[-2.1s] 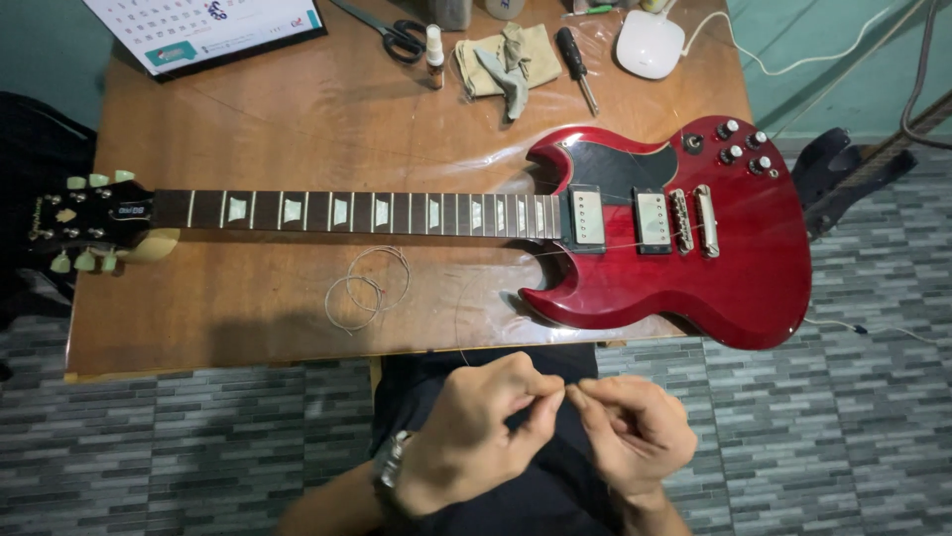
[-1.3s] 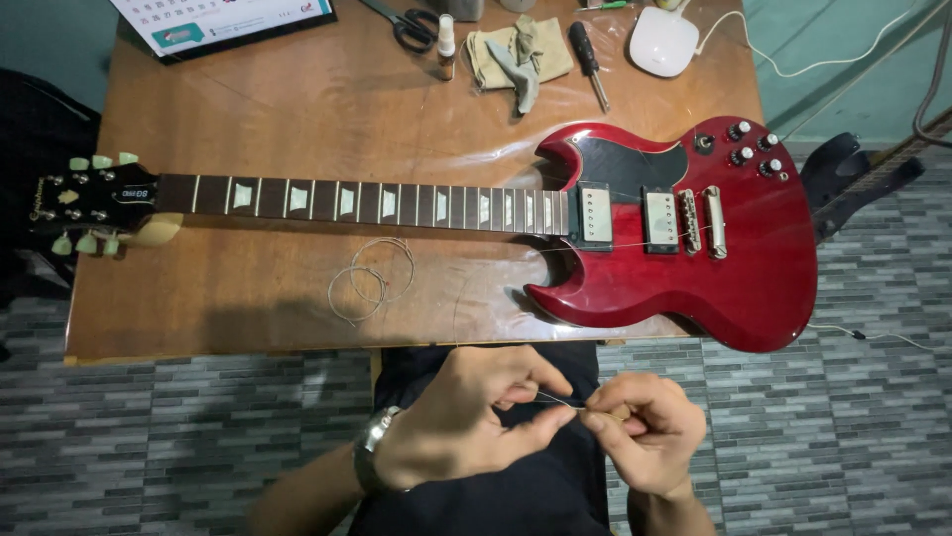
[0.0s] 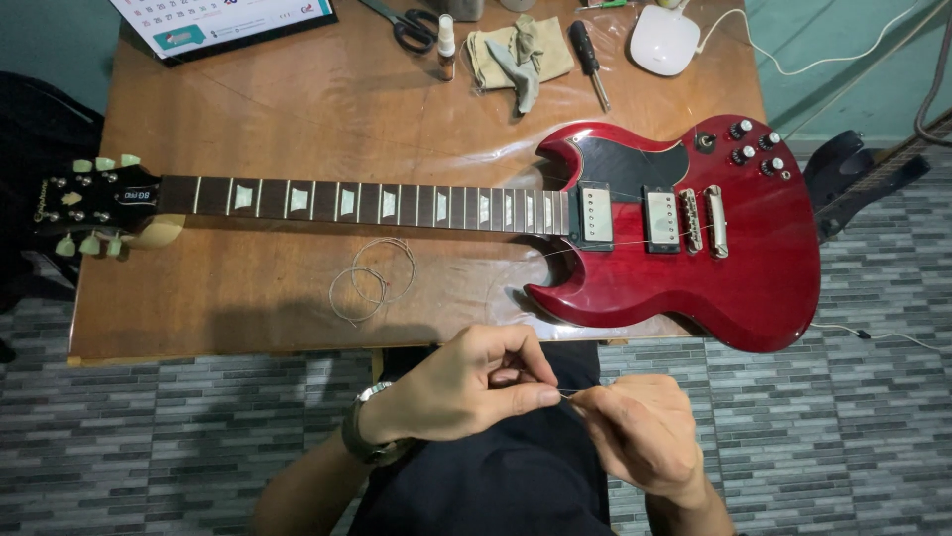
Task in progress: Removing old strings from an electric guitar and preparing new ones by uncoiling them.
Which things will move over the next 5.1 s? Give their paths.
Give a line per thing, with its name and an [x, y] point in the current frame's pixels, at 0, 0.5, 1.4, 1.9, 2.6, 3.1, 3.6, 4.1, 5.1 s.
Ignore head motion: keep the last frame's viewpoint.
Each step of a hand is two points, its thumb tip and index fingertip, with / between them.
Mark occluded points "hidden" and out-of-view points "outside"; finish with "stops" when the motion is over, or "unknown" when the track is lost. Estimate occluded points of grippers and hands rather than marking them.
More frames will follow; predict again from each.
long thin metal guitar string: [567, 393] [574, 377] [566, 389] [580, 368] [555, 327] [548, 327] [537, 324] [497, 356] [548, 315]
left hand: [556, 401]/[545, 391] [562, 382]/[552, 369] [573, 397]/[567, 380] [568, 371]/[554, 366] [541, 326]/[544, 331] [537, 324]/[539, 320] [543, 332]/[542, 323] [493, 254]/[508, 270] [535, 330]/[532, 311]
right hand: [579, 407]/[578, 397] [589, 382]/[587, 381] [596, 398]/[597, 393] [606, 377]/[607, 366] [572, 350]/[563, 338] [560, 340]/[557, 334] [553, 327]/[539, 317] [511, 378]/[512, 361] [580, 312]/[580, 308]

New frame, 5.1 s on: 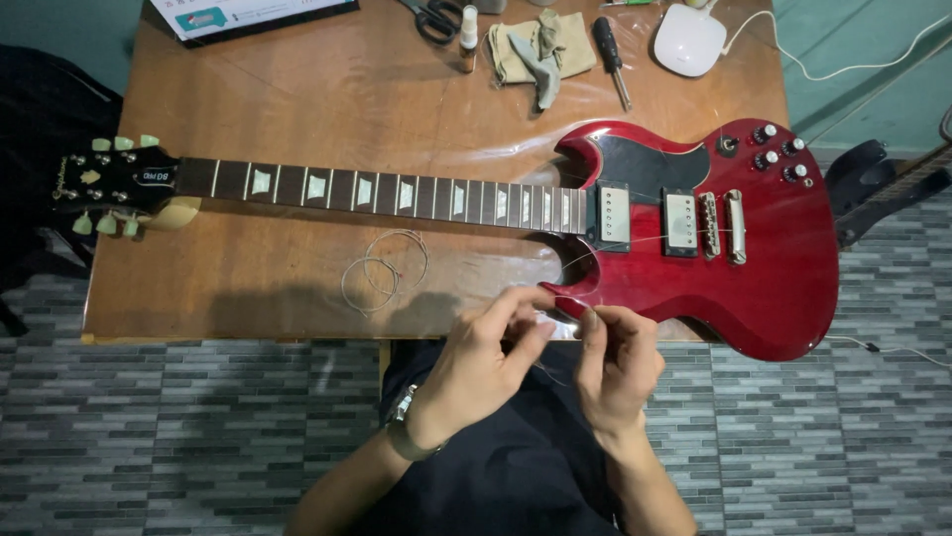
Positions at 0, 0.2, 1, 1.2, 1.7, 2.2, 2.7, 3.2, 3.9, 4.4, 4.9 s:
long thin metal guitar string: [565, 313] [576, 317] [569, 344] [567, 340] [565, 334] [574, 337] [568, 335] [562, 336] [555, 336] [570, 342] [562, 340]
left hand: [553, 326]/[551, 308] [579, 335]/[579, 301] [561, 352]/[576, 372] [551, 325]/[568, 306] [559, 341]/[561, 335] [557, 331]/[558, 336] [544, 365]/[568, 331] [554, 344]/[550, 332] [544, 325]/[551, 343] [548, 350]/[563, 350] [550, 355]/[558, 344]
right hand: [598, 311]/[598, 307] [593, 319]/[594, 310] [591, 345]/[581, 346] [595, 339]/[584, 337] [585, 334]/[574, 339] [591, 338]/[585, 337] [604, 331]/[591, 328] [577, 335]/[566, 335] [569, 336]/[565, 334] [588, 341]/[583, 340] [580, 345]/[572, 336]

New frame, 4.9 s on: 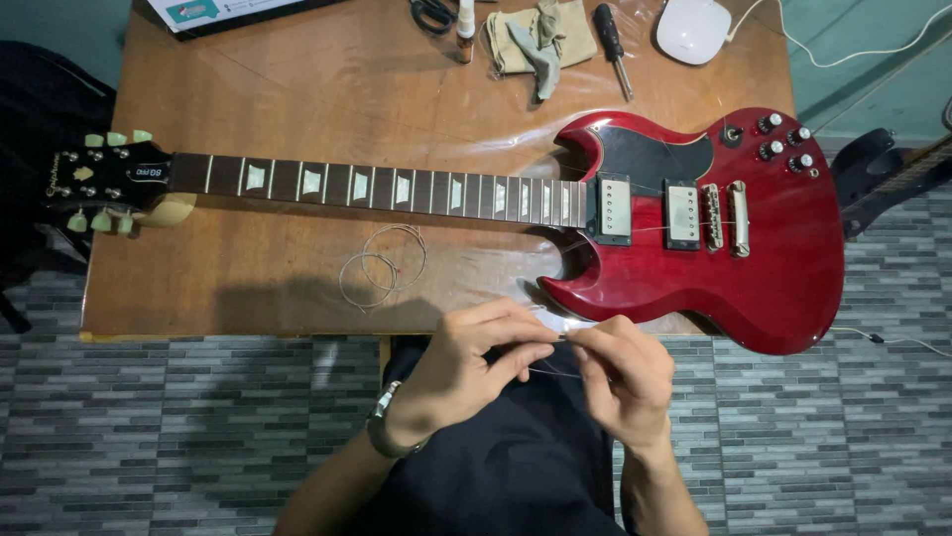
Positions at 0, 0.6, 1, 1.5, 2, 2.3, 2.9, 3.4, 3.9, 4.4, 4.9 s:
long thin metal guitar string: [562, 338] [558, 347] [562, 344] [566, 351] [546, 370] [561, 350] [555, 357] [544, 314] [544, 319] [533, 301] [446, 310]
left hand: [550, 353]/[558, 342] [546, 347]/[555, 348] [536, 346]/[557, 341] [559, 356]/[562, 350] [541, 358]/[539, 365] [559, 365]/[561, 338] [548, 364]/[551, 362] [518, 311]/[518, 319] [535, 316]/[531, 340] [420, 258]/[418, 283] [363, 273]/[371, 302]
right hand: [580, 342]/[572, 333] [577, 354]/[565, 351] [584, 345]/[573, 342] [577, 348]/[566, 358] [560, 366]/[553, 366] [584, 351]/[581, 351] [569, 354]/[565, 361] [565, 347]/[564, 326] [552, 325]/[551, 309] [562, 319]/[550, 309] [478, 327]/[467, 320]

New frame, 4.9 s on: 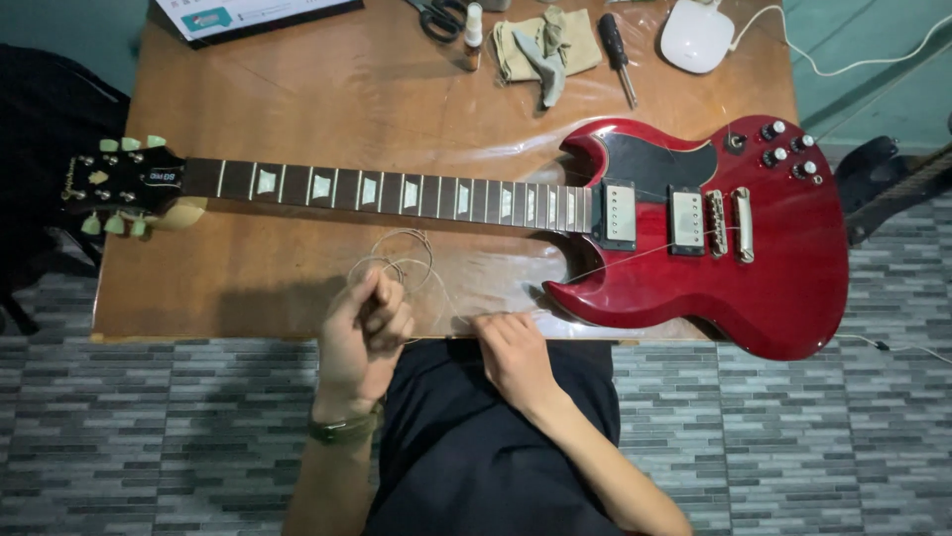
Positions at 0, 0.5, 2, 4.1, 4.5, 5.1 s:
long thin metal guitar string: [451, 310] [460, 331] [482, 250] hidden hidden [665, 294]
left hand: [370, 272]/[377, 301] [303, 296]/[296, 336] [294, 259]/[302, 289] [839, 392]/[843, 380] outside [575, 297]/[571, 311]
right hand: [482, 328]/[471, 321] [543, 320]/[544, 308] [791, 229]/[782, 225] unknown

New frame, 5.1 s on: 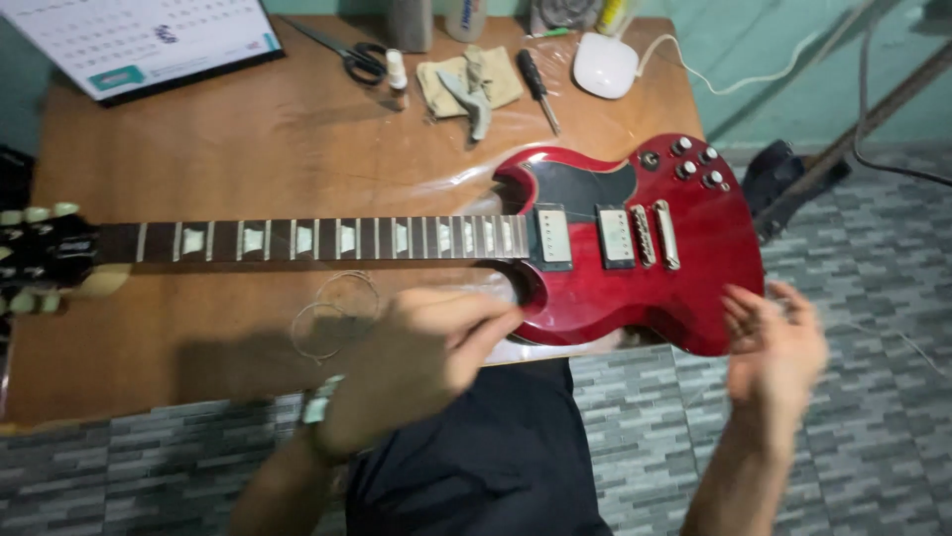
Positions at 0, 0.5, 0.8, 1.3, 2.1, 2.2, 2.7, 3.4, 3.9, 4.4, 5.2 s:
long thin metal guitar string: [595, 305] [580, 303] [576, 300] [552, 340] [533, 346] [541, 340] [540, 320] [519, 353] [506, 395] [505, 414] [503, 338]
left hand: [515, 318]/[514, 331] [483, 313]/[486, 323] [422, 282]/[438, 299] [454, 255]/[473, 264] [520, 359]/[525, 349] [533, 368]/[530, 324] [523, 334]/[531, 325] [511, 352]/[511, 353] [510, 346]/[500, 357] [477, 319]/[474, 326] [359, 276]/[369, 274]
right hand: [765, 309]/[792, 288] [683, 304]/[668, 301] [677, 303]/[682, 284] [474, 362]/[472, 343] [545, 345]/[544, 343] [550, 346]/[548, 344] [571, 316]/[561, 325] [528, 343]/[537, 359] [536, 360]/[538, 345] [564, 332]/[562, 286] [580, 330]/[577, 329]

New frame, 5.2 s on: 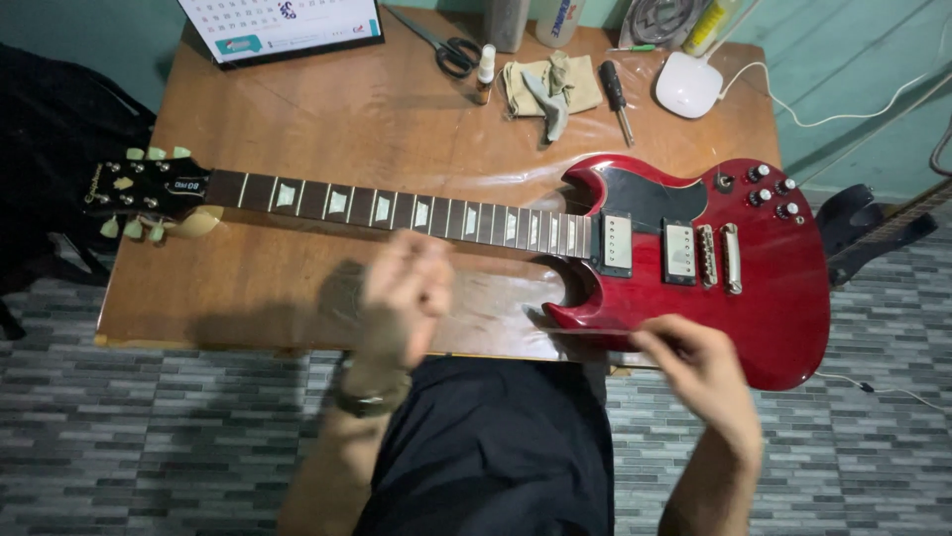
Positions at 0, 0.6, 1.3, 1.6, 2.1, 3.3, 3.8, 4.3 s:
long thin metal guitar string: [558, 329] [566, 307] [528, 413] [537, 409] [550, 374] [566, 341] [565, 356] [575, 354]
left hand: [433, 248]/[442, 247] [561, 303]/[564, 304] [549, 322]/[561, 311] [546, 301]/[554, 318] [560, 319]/[558, 352] [575, 353]/[586, 309] [531, 292]/[531, 297] [567, 325]/[578, 307]
right hand: [633, 336]/[630, 334] [575, 306]/[567, 306] [582, 340]/[565, 332] [585, 363]/[578, 352] [574, 335]/[565, 317] [596, 329]/[590, 317] [603, 324]/[597, 315] [600, 337]/[595, 331]

